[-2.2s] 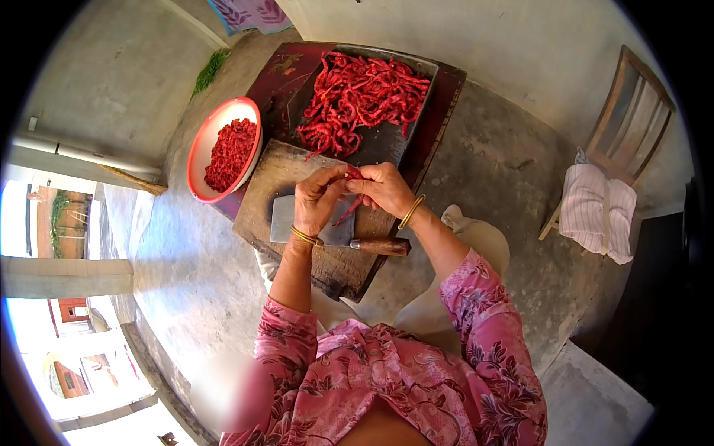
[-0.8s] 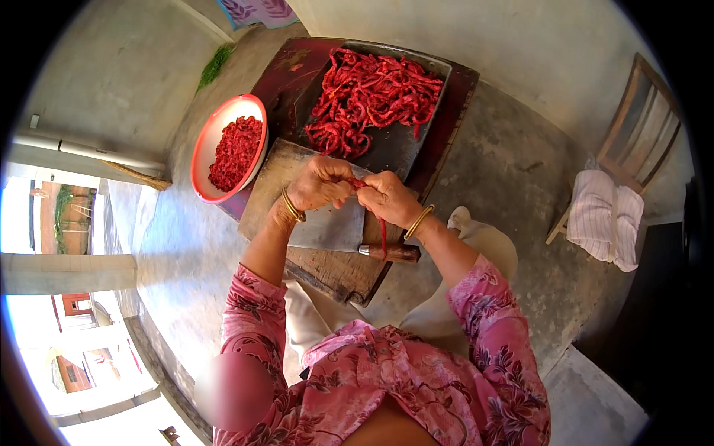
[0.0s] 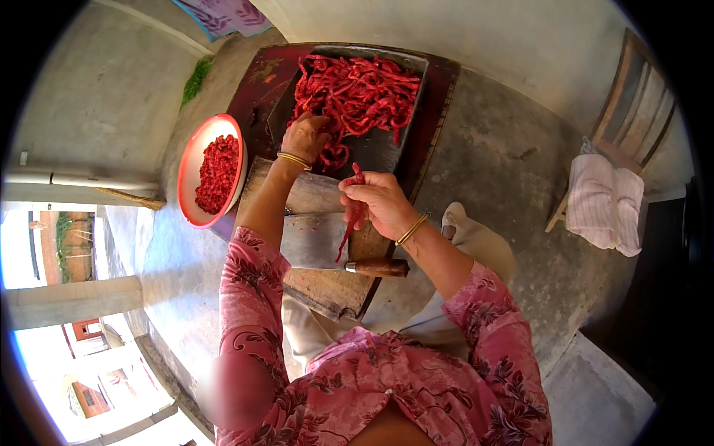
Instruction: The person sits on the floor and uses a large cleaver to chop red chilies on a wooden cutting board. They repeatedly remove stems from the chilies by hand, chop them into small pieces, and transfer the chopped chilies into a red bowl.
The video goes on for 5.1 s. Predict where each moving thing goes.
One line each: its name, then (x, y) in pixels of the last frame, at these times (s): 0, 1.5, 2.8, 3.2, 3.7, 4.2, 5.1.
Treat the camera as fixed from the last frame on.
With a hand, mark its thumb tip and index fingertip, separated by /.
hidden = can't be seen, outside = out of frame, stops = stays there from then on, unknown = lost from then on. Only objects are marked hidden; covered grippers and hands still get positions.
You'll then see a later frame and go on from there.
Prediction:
bunch of red chilies: (355, 205) (347, 195) (367, 193) (350, 202) (409, 160) (386, 176) (373, 181)
left hand: (324, 132)/(324, 121) (324, 173)/(325, 170) (303, 196)/(298, 181) (333, 194)/(327, 191) (341, 167)/(342, 153) (347, 163)/(349, 162) (317, 155)/(322, 148)
right hand: (348, 185)/(341, 189) (340, 179)/(334, 175) (353, 177)/(362, 174) (338, 191)/(340, 188) (409, 133)/(406, 133) (373, 156)/(372, 152) (365, 160)/(365, 163)

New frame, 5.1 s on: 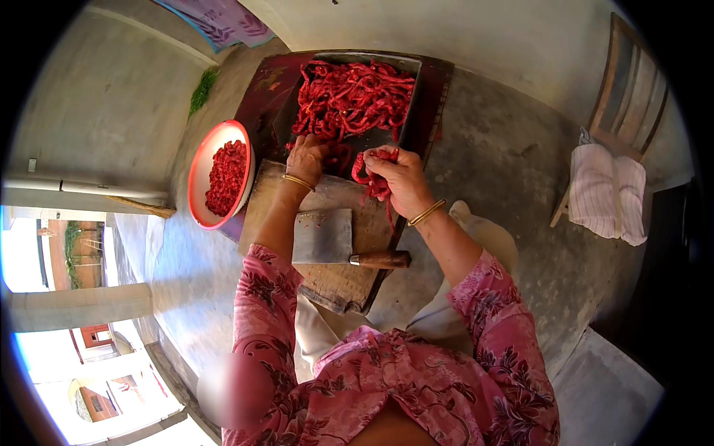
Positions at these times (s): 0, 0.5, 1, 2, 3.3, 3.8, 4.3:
bunch of red chilies: (375, 176) (361, 196) (373, 178) (359, 195) (366, 179) (365, 190) (374, 186)
left hand: (323, 156)/(328, 150) (343, 195)/(347, 161) (319, 163)/(312, 156) (335, 178)/(337, 168) (325, 136)/(328, 135) (356, 178)/(360, 173) (345, 177)/(344, 167)
right hand: (367, 156)/(367, 160) (347, 178)/(347, 175) (374, 151)/(373, 162) (356, 166)/(352, 180) (363, 170)/(368, 175) (357, 172)/(361, 177) (368, 165)/(370, 167)

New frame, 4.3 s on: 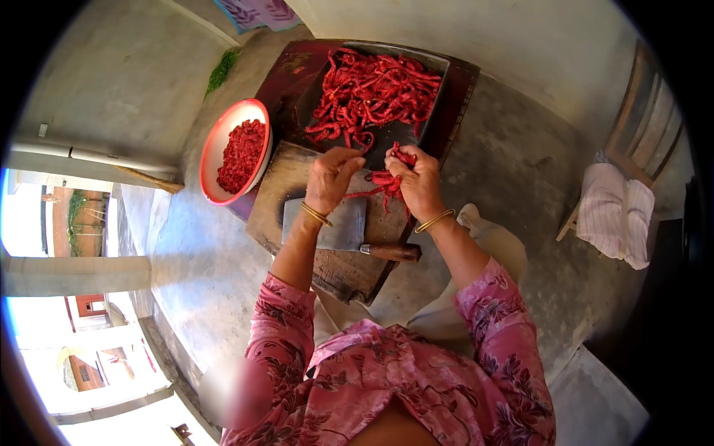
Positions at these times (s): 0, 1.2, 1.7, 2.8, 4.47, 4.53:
bunch of red chilies: (390, 178) (380, 186) (379, 186) (370, 201) (365, 202) (362, 206)
left hand: (361, 167)/(361, 157) (329, 153)/(332, 148) (317, 142)/(322, 140) (355, 186)/(358, 188) (342, 198)/(352, 188) (334, 196)/(346, 185)
right hand: (386, 157)/(388, 159) (376, 165)/(377, 174) (374, 166)/(374, 174) (361, 185)/(368, 191) (361, 181)/(355, 187) (358, 183)/(355, 190)

